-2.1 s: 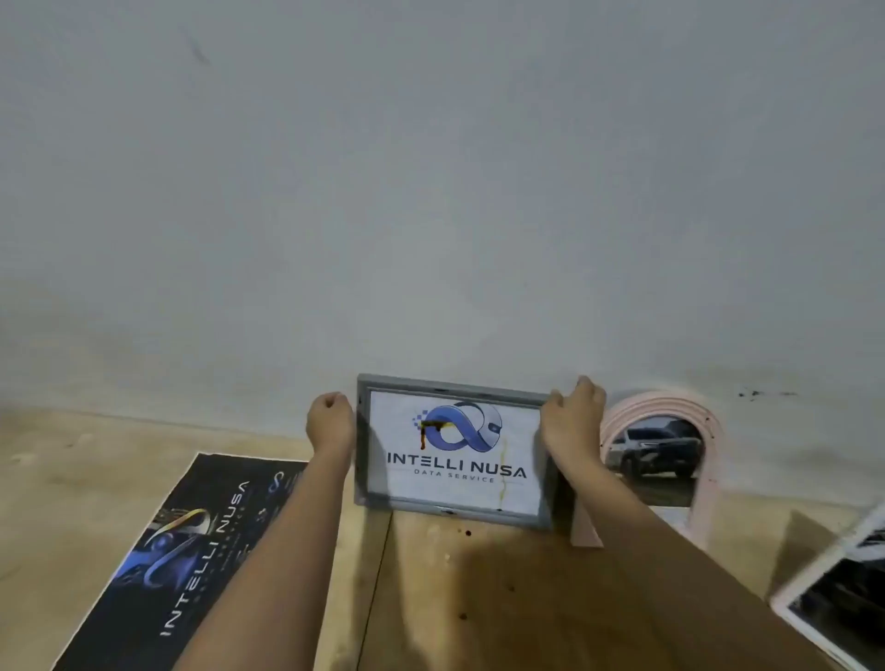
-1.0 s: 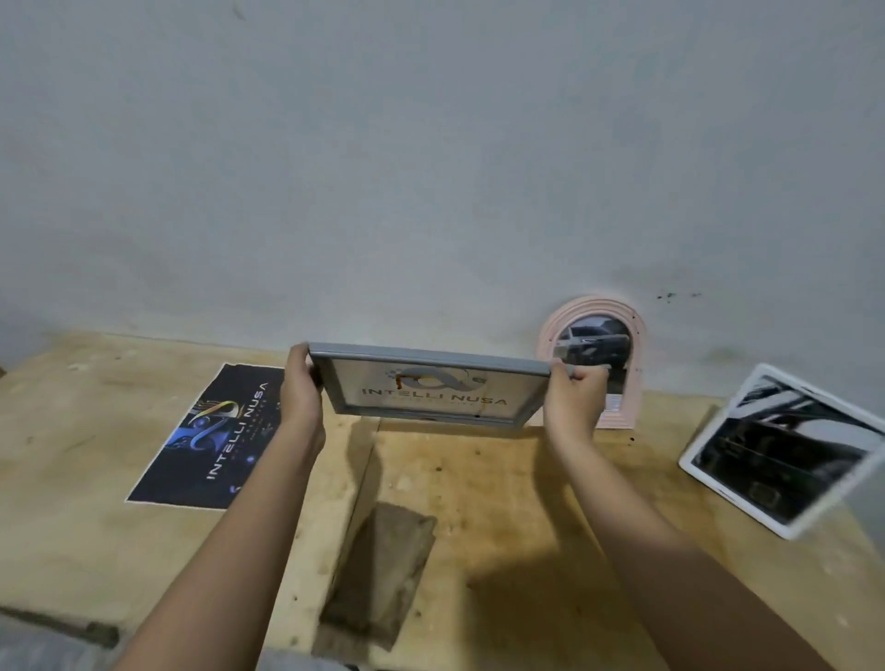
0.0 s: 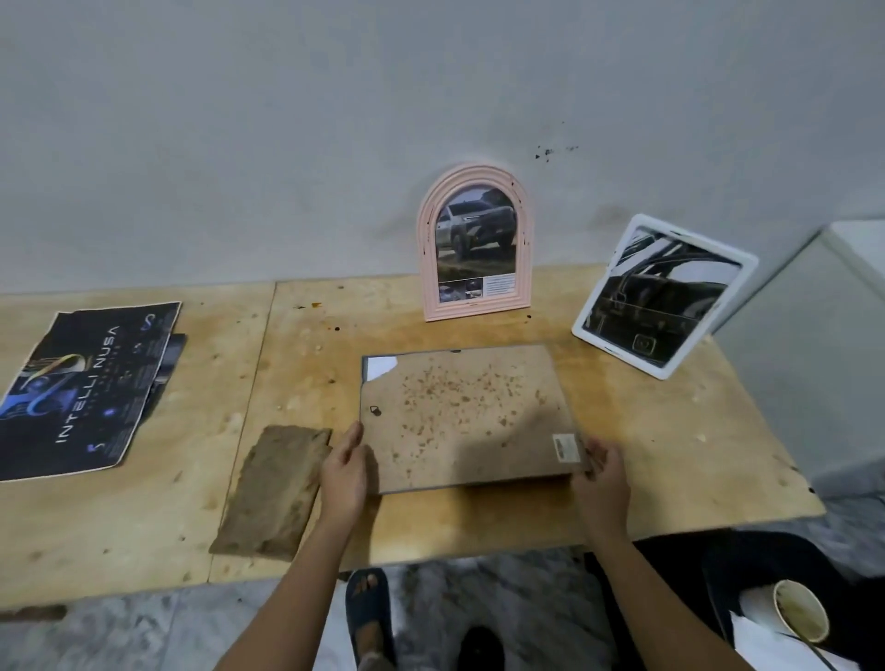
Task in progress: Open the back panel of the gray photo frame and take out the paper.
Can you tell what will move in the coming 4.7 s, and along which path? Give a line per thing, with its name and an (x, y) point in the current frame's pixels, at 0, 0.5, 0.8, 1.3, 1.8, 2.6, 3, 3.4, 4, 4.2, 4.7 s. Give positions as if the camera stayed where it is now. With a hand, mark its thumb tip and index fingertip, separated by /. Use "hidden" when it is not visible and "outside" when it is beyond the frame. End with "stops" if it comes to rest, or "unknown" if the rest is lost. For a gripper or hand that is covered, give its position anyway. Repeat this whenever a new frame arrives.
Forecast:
gray photo frame: (470, 419) (472, 420) (467, 420) (469, 422) (469, 423) (473, 424) (473, 421) (481, 427) (481, 435) (482, 438) (444, 439)
brown speckled back panel: (467, 416) (465, 415) (460, 414) (464, 415) (463, 415) (468, 419) (468, 407) (479, 431) (485, 423) (491, 402) (518, 390)
left hand: (361, 444)/(356, 421) (357, 429)/(360, 416) (351, 429)/(364, 417) (355, 432)/(361, 423) (353, 428)/(364, 420) (359, 437)/(366, 428) (362, 436)/(368, 433) (362, 438)/(367, 428) (357, 440)/(364, 430) (361, 434)/(367, 426) (332, 435)/(340, 450)
right hand: (576, 471)/(586, 441) (428, 391)/(422, 377) (365, 405)/(367, 381) (362, 402)/(365, 380) (367, 394)/(369, 375) (405, 365)/(408, 352) (398, 352)/(403, 340) (430, 364)/(443, 358) (463, 352)/(476, 352) (480, 328)/(490, 331) (570, 344)/(571, 355)

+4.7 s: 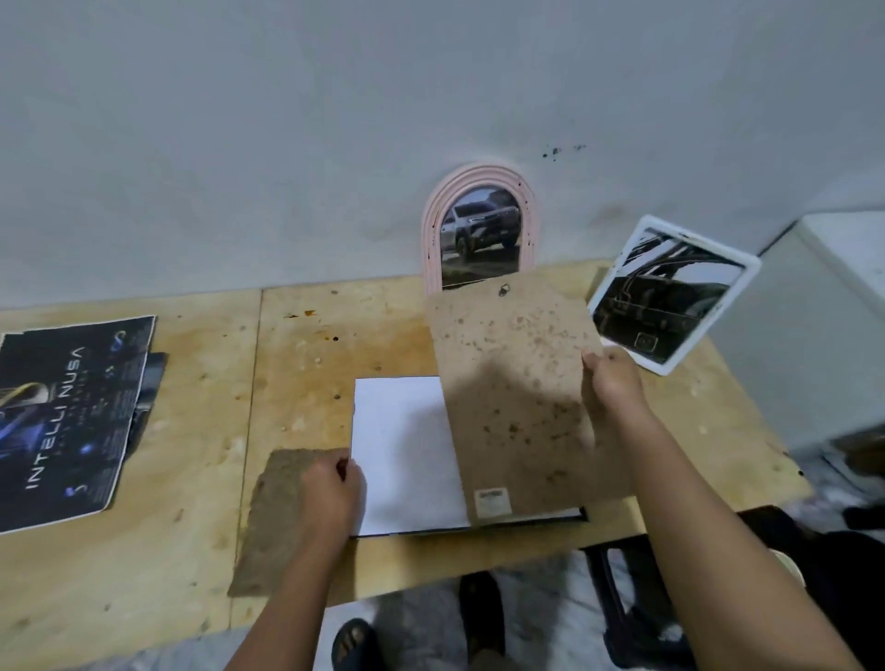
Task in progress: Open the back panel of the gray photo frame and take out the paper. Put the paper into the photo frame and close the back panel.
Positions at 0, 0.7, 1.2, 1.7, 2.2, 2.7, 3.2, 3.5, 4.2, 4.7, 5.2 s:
gray photo frame: (460, 451) (419, 458) (420, 456) (433, 450) stops
brown speckled back panel: (530, 396) (628, 444) (614, 413) stops
white paper with logo: (422, 451) (422, 451) (421, 454) (436, 453) (438, 456) (430, 454) (413, 446) (377, 447) (148, 403) (57, 432) (51, 443)
left hand: (348, 459)/(358, 474) (307, 480)/(312, 467) (315, 475)/(313, 451) (353, 461)/(318, 419) (352, 465)/(345, 442) (339, 445)/(338, 434) (323, 434)/(325, 435) (280, 443)/(280, 439) (24, 471)/(25, 465) outside (119, 484)/(117, 459)
right hand: (590, 353)/(589, 363) (625, 524)/(633, 512) (491, 457)/(502, 441) (472, 468)/(519, 439) (478, 473)/(529, 441) (509, 457)/(529, 458) (526, 467)/(529, 464) (498, 470)/(494, 465) (330, 448)/(344, 425) (318, 454)/(330, 422) (317, 452)/(333, 418)

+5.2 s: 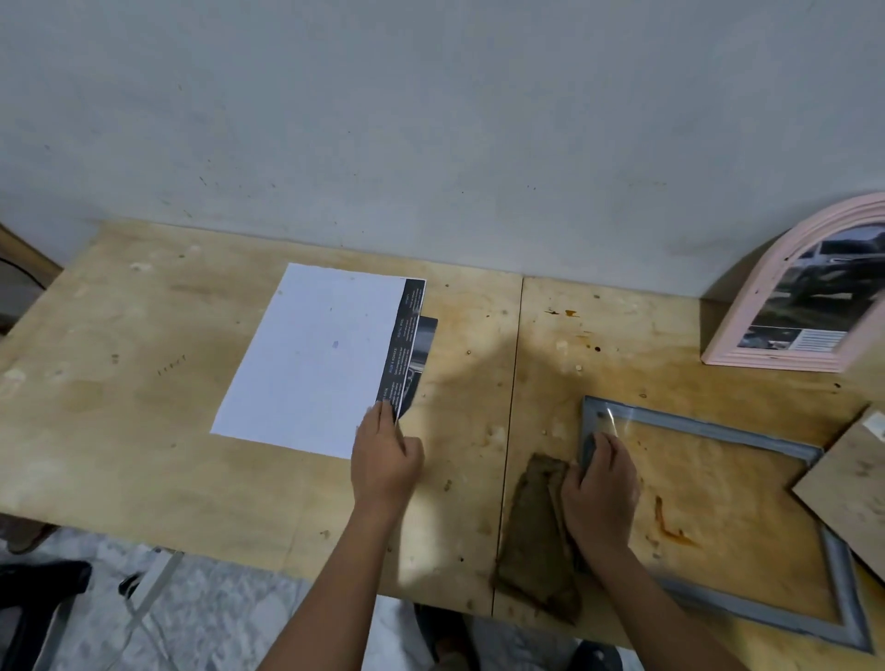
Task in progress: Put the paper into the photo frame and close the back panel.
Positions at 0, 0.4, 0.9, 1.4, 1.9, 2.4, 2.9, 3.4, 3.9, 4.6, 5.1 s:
brown speckled back panel: (850, 487) (850, 487) (850, 487) (850, 487) (850, 487) (850, 487) (850, 487) (850, 487) (863, 527) (754, 496) (669, 393)
black printed poster with white back: (400, 349) (403, 347) (441, 368) (819, 583) (825, 591) (753, 554) (818, 564) (809, 553) (846, 561) (791, 550) outside
left hand: (406, 439)/(401, 413) (381, 419)/(391, 431) (418, 334)/(423, 336) (719, 382)/(706, 382) (669, 452)/(652, 468) (573, 451)/(546, 423) (666, 488)/(631, 441) (688, 539)/(648, 478) (695, 535)/(653, 474) (683, 521)/(645, 495) (651, 414)/(605, 381)
right hand: (577, 467)/(597, 437) (575, 465)/(597, 434) (571, 464)/(596, 429) (766, 392)/(747, 373) (826, 527)/(813, 523) (776, 529)/(776, 553) (773, 561)/(743, 507) (825, 549)/(816, 529) outside (852, 612)/(845, 610) (834, 536)/(827, 519)

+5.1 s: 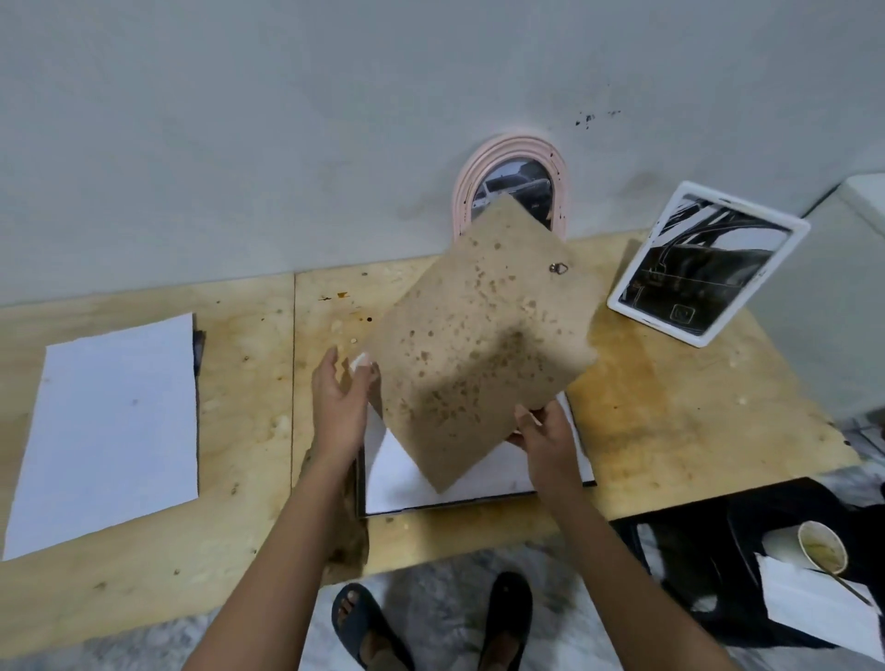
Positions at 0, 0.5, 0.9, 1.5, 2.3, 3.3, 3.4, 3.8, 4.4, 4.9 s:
brown speckled back panel: (477, 339) (484, 374) (478, 374) (465, 439) (470, 428) (468, 434) (466, 434) (465, 433) (467, 433) (470, 424)
left hand: (364, 357)/(335, 342) (399, 282)/(380, 260) (373, 342)/(371, 370) (374, 402)/(361, 386) (381, 390)/(366, 369) (444, 405)/(422, 366) (444, 405)/(422, 366) (445, 404)/(422, 368) (442, 403)/(413, 364) (370, 424)/(359, 404)
right hand: (519, 404)/(514, 393) (514, 272)/(509, 288) (514, 259)/(534, 209) (532, 376)/(551, 375) (538, 362)/(557, 347) (507, 378)/(527, 350) (505, 375)/(525, 353) (484, 383)/(494, 354) (506, 376)/(530, 350) (403, 426)/(393, 410)

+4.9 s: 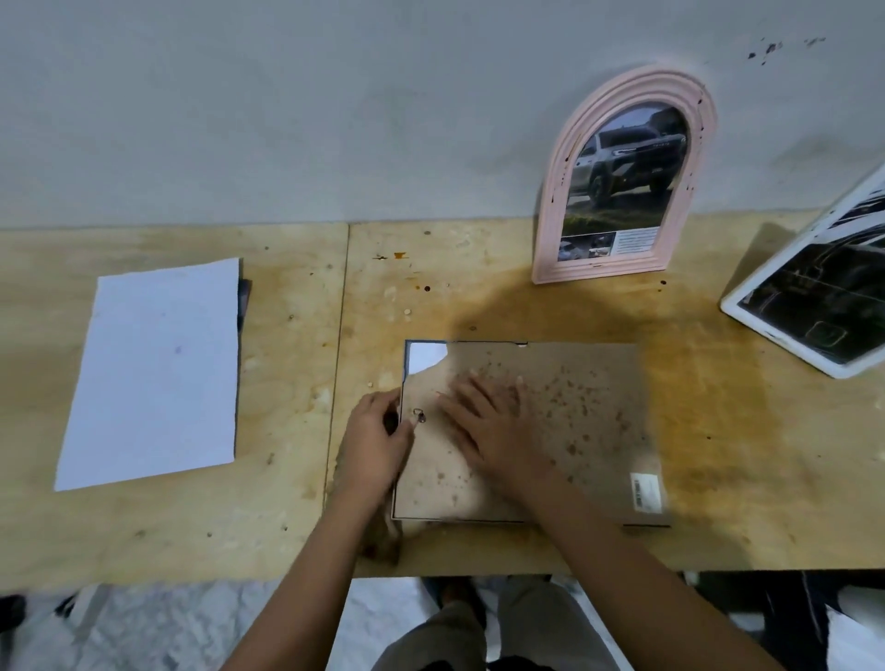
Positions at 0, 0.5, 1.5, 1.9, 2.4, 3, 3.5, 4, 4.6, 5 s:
left hand: (415, 415)/(405, 389) (416, 400)/(414, 382) (475, 429)/(443, 385) (506, 434)/(480, 382) (521, 416)/(494, 363) (536, 390)/(521, 341) (528, 391)/(517, 350) (529, 392)/(518, 347) (479, 370)/(451, 327) (430, 345)/(437, 345)
right hand: (452, 424)/(442, 401) (445, 410)/(438, 372) (569, 438)/(575, 393) (568, 449)/(584, 397) (576, 445)/(623, 393) (583, 377)/(603, 336) (574, 378)/(590, 342) (571, 401)/(609, 359) (606, 396)/(640, 356) (647, 378)/(680, 360)

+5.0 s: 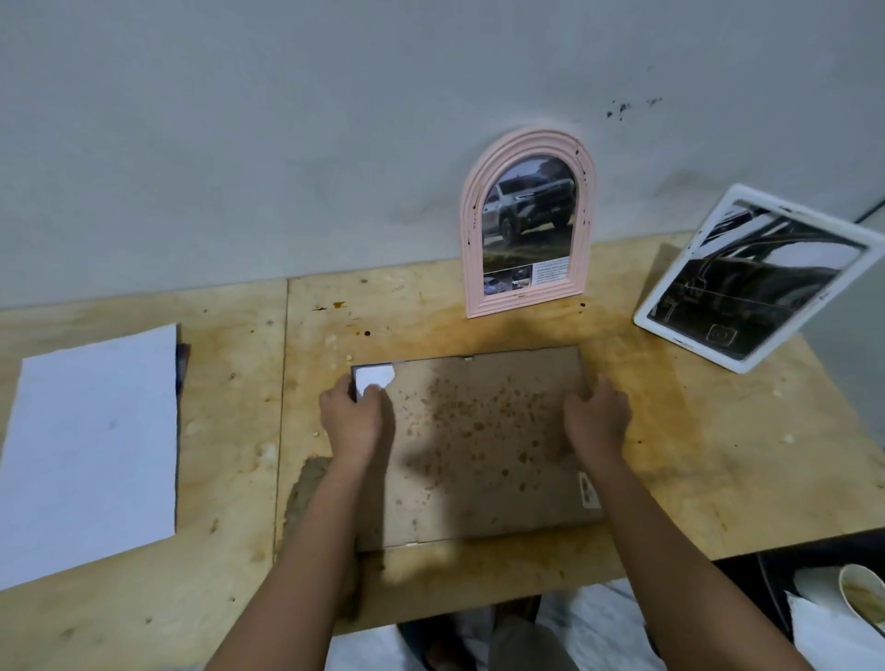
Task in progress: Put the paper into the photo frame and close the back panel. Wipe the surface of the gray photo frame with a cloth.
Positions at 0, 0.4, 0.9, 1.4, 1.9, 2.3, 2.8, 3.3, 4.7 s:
gray photo frame: (476, 447) (532, 325) (566, 392) (580, 437) (570, 439) (559, 432) (558, 434) (557, 435) (566, 436)
brown speckled back panel: (476, 447) (526, 334) hidden hidden hidden hidden hidden hidden hidden
brown cloth: (310, 515) (310, 515) (310, 515) (310, 515) (310, 515) (314, 518) (352, 429) (566, 485) (548, 494)
left hand: (370, 386)/(376, 385) (338, 273)/(362, 326) (386, 384)/(405, 406) (456, 513)/(455, 503) (462, 530)/(448, 505) (382, 541)/(341, 521) (368, 495)/(355, 471) (601, 552)/(608, 524) (460, 516)/(451, 517)
right hand: (575, 392)/(603, 372) (731, 293)/(672, 311) (733, 373)/(693, 395) (706, 464)/(693, 436) (690, 495)/(688, 449) (690, 496)/(689, 449) (694, 495)/(687, 448) (694, 487)/(683, 444) (511, 535)/(491, 530)

